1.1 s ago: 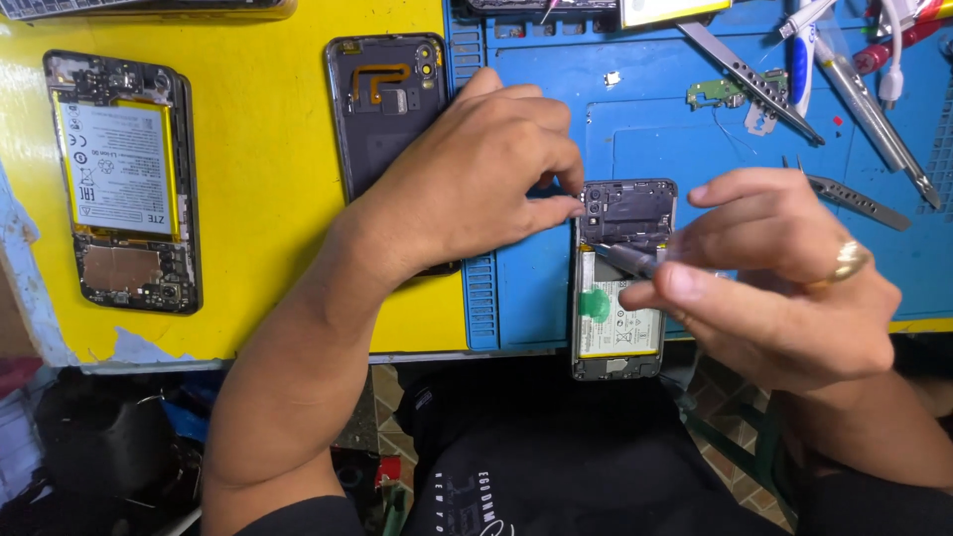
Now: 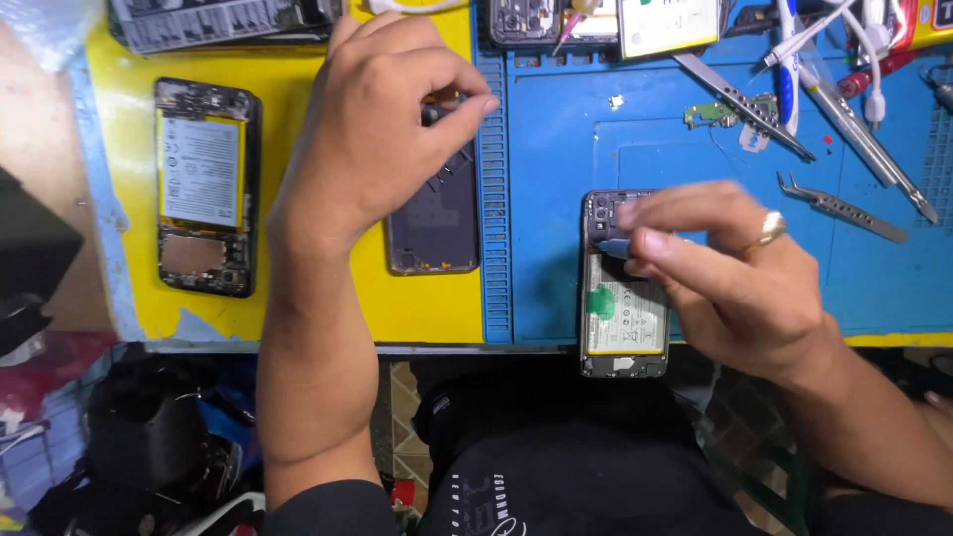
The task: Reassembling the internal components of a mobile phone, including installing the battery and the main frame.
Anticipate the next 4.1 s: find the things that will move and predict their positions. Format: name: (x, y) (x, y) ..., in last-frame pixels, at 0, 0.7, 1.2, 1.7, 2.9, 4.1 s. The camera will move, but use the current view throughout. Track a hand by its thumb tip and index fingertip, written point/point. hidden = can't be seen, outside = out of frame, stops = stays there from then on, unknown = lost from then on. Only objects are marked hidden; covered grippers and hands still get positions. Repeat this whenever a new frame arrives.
slim metal precision screwdriver: (622, 250) hidden hidden (630, 260) (835, 220) (738, 180)
left hand: (492, 95)/(476, 100) (522, 63)/(523, 58) unknown
right hand: (650, 249)/(642, 238) (625, 261)/(624, 236) (660, 265)/(651, 225) (637, 274)/(645, 239) (796, 210)/(938, 163) (727, 200)/(800, 153)

